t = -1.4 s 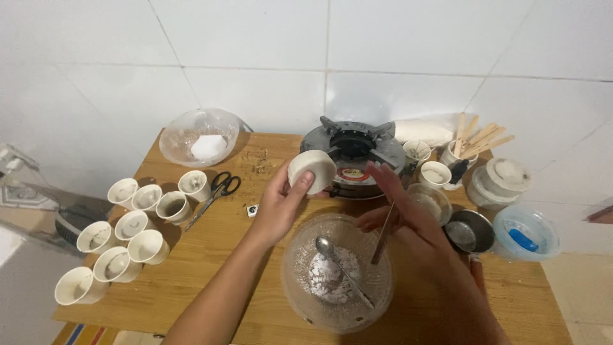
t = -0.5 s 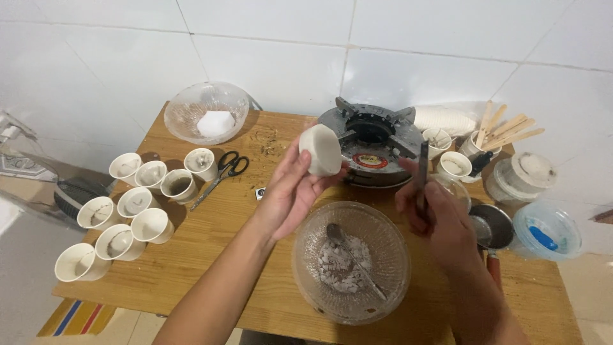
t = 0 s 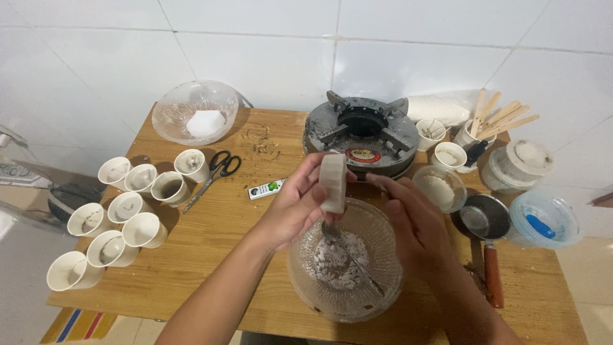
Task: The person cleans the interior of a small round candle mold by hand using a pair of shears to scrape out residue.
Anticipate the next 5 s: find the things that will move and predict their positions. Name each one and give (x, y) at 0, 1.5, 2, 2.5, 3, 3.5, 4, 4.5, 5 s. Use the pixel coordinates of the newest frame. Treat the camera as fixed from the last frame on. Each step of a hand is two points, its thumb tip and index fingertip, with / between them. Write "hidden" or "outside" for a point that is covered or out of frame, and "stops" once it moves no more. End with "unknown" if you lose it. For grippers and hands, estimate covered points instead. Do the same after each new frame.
round white wax candle mold with glittery face: (333, 183) (357, 193) stops
small dark metal shears: (386, 196) (383, 209) stops
left hand: (327, 187)/(338, 155) (358, 224)/(354, 166) (365, 229)/(361, 168) (359, 229)/(355, 168) (359, 230)/(353, 165) stops
right hand: (393, 197)/(374, 175) (402, 210)/(375, 171) (392, 214)/(376, 176) (387, 212)/(372, 182) (383, 213)/(371, 185) (384, 216)/(372, 182) (381, 212)/(371, 180) stops

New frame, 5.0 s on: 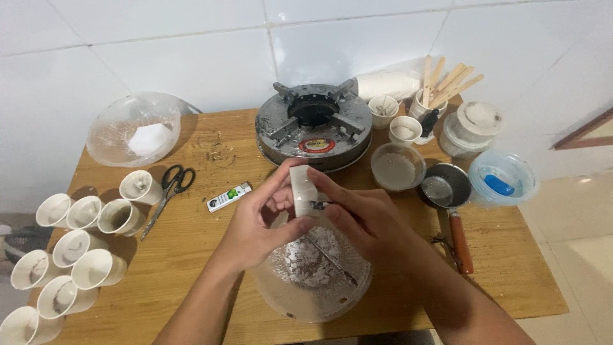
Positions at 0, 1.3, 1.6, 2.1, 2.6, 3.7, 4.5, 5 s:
small dark metal shears: (325, 205) (320, 200) (318, 198) (316, 208) (318, 210) (317, 205) (321, 209) (319, 217)
left hand: (313, 229)/(298, 158) (315, 222)/(306, 158) (317, 221)/(306, 157) (322, 228)/(313, 163) (322, 228)/(309, 163) (327, 229)/(310, 167) (327, 234)/(311, 161) (326, 235)/(310, 162)
right hand: (331, 204)/(310, 169) (326, 206)/(316, 175) (326, 205)/(314, 174) (323, 208)/(310, 161) (323, 213)/(308, 174) (322, 210)/(309, 179) (324, 212)/(311, 172) (325, 219)/(311, 171)

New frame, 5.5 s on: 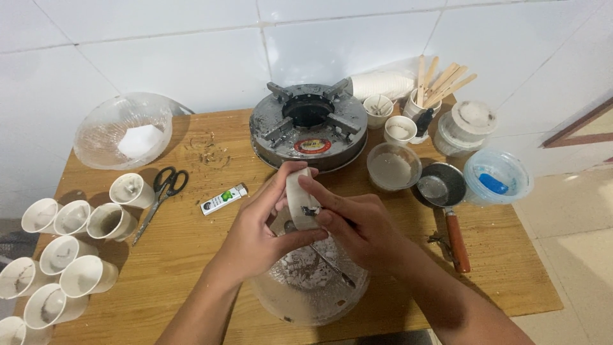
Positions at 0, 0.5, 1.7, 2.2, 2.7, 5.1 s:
round white wax candle mold with glittery face: (304, 198) (302, 196) (305, 199) (293, 203) (299, 209) (240, 184)
left hand: (324, 235)/(308, 165) (325, 228)/(307, 166) (330, 236)/(315, 168) (307, 246)/(306, 158) (298, 256)/(312, 165) (262, 211)/(223, 156)
right hand: (321, 214)/(307, 180) (319, 212)/(304, 180) (324, 210)/(308, 178) (326, 196)/(314, 153) (353, 183)/(343, 146) (355, 206)/(342, 190)

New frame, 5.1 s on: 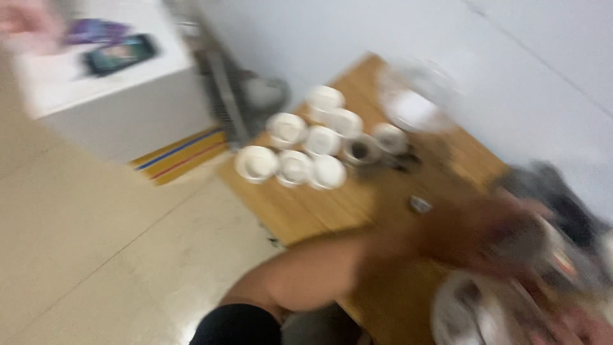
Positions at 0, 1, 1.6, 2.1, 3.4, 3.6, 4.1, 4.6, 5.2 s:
round white wax candle mold with glittery face: (525, 245) outside outside outside outside (612, 215) (610, 220) (612, 223) outside
left hand: (516, 279)/(544, 217) outside outside outside (598, 188)/outside (596, 197)/outside (592, 198)/outside outside outside
right hand: (533, 330)/(544, 310) outside outside outside outside outside outside outside outside

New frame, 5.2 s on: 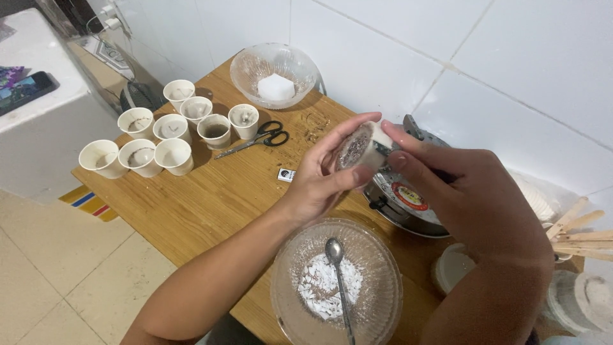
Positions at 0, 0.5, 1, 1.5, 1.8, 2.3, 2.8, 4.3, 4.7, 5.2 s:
round white wax candle mold with glittery face: (364, 152) (361, 155) (354, 160) (354, 163) (355, 165) (353, 163) (352, 164) (352, 171) (343, 163) (359, 151)
small dark metal shears: (392, 153) (395, 166) (384, 177) (386, 177) (387, 183) (386, 178) (385, 183) (390, 177) (386, 172) (393, 169)
left hand: (358, 176)/(372, 117) (376, 185)/(371, 122) (341, 133)/(366, 131) (344, 136)/(367, 134) (343, 134)/(364, 130) (339, 132)/(369, 134) (343, 134)/(368, 134) (345, 142)/(357, 128) (320, 137)/(337, 128) (332, 130)/(359, 113)
right hand: (397, 158)/(385, 129) (400, 173)/(385, 129) (385, 182)/(371, 140) (389, 183)/(377, 150) (388, 190)/(376, 141) (386, 187)/(376, 153) (385, 190)/(372, 144) (391, 188)/(376, 155) (387, 184)/(373, 148) (393, 177)/(386, 137)

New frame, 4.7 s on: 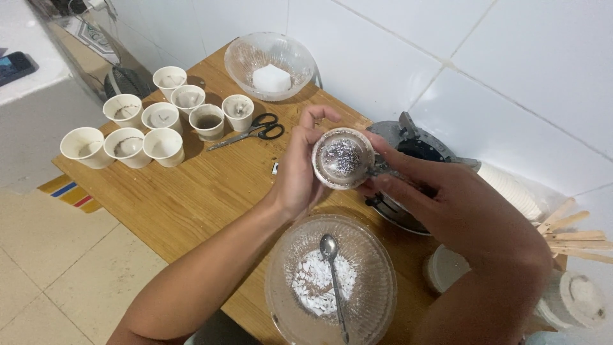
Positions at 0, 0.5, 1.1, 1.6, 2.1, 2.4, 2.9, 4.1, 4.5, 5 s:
round white wax candle mold with glittery face: (343, 158) (360, 146) (347, 144) (345, 145) (344, 145) (342, 144) (343, 147) (341, 152) stops
left hand: (320, 130)/(338, 122) (334, 123)/(362, 107) (310, 107)/(368, 112) (314, 106)/(367, 115) (312, 106)/(365, 113) (311, 105)/(362, 113) (317, 109)/(365, 119) (322, 110)/(368, 128) (324, 111)/(367, 130) (326, 112)/(370, 135)
right hand: (387, 180)/(373, 144) (394, 173)/(386, 132) (389, 176)/(378, 130) (390, 175)/(375, 133) (388, 176)/(372, 135) (388, 176)/(371, 134) (388, 174)/(373, 137) stops

